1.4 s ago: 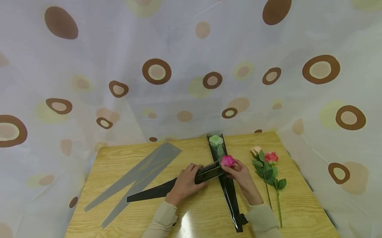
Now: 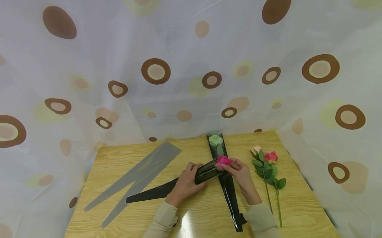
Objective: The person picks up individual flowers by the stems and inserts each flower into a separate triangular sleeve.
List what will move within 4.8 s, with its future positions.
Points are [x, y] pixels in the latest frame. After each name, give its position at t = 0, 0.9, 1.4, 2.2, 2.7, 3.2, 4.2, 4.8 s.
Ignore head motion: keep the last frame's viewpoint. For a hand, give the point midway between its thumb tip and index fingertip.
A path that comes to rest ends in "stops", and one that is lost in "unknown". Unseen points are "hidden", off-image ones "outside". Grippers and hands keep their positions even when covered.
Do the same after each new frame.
magenta rose: [214, 167] [210, 169] [207, 171] [204, 173] [204, 172] [206, 173] [205, 160] [197, 156]
black triangular sleeve: [178, 184] [178, 183] [178, 183] [178, 183] [179, 182] [179, 184] [198, 187] [202, 184]
left hand: [208, 171] [208, 169] [209, 169] [209, 169] [210, 168] [211, 170] [203, 175] [201, 166]
right hand: [227, 160] [226, 162] [224, 164] [224, 163] [221, 170] [211, 168] stops

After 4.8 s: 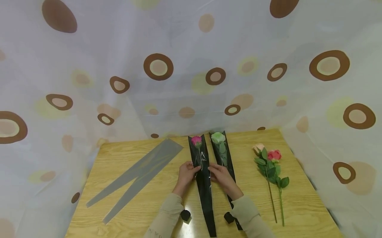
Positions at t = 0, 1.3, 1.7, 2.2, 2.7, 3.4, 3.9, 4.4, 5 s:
gray triangular sleeve: [137, 170] [137, 170] [137, 170] [139, 170] [141, 170] [151, 175] [160, 180] [163, 175] [164, 175]
left hand: [203, 164] [204, 166] [178, 155] [163, 155] [163, 157] [177, 162] [186, 170] [197, 168] [205, 168]
right hand: [213, 164] [216, 164] [216, 162] [214, 162] [212, 163] [206, 168] [205, 171] [206, 172] [206, 176]

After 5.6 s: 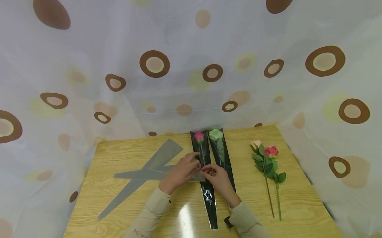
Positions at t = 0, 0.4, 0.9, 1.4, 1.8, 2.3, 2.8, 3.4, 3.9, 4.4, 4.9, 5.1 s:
gray triangular sleeve: [162, 173] [162, 174] [162, 176] [168, 175] [172, 175] [173, 176] [174, 178] [174, 178] stops
left hand: [203, 167] [204, 167] [208, 167] [212, 166] [206, 170] [203, 170] [204, 171] [206, 172] stops
right hand: [205, 169] [205, 170] [205, 170] [209, 169] stops

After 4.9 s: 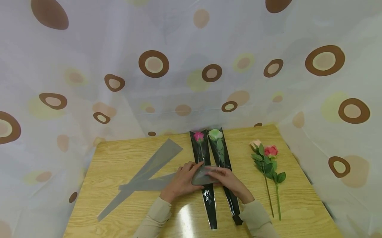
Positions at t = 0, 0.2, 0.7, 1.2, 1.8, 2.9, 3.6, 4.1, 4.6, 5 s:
right hand: [211, 168] [211, 167] [213, 167] [219, 166] [223, 166] [212, 171] [216, 170] stops

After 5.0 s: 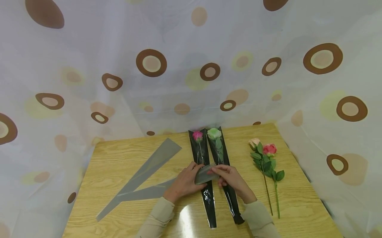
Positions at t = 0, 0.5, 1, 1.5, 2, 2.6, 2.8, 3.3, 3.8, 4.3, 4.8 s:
gray triangular sleeve: [169, 188] [170, 189] [169, 189] [169, 186] [172, 188] [176, 185] [176, 184] [175, 181] [176, 181] [175, 181] [174, 185]
right hand: [215, 167] [224, 161] [221, 165] [220, 165] [218, 167] [219, 164] [219, 164] [218, 164] [217, 164] [218, 163] [221, 163]

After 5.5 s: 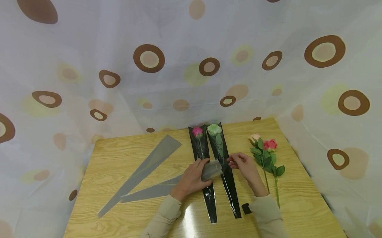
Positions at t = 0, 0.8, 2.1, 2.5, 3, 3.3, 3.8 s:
peach rose: [263, 165] [263, 164] [253, 144] [253, 140] [242, 144] [230, 150] [222, 156]
right hand: [234, 154] [264, 163] [255, 144] [253, 138] [243, 141] [234, 146] [226, 152]

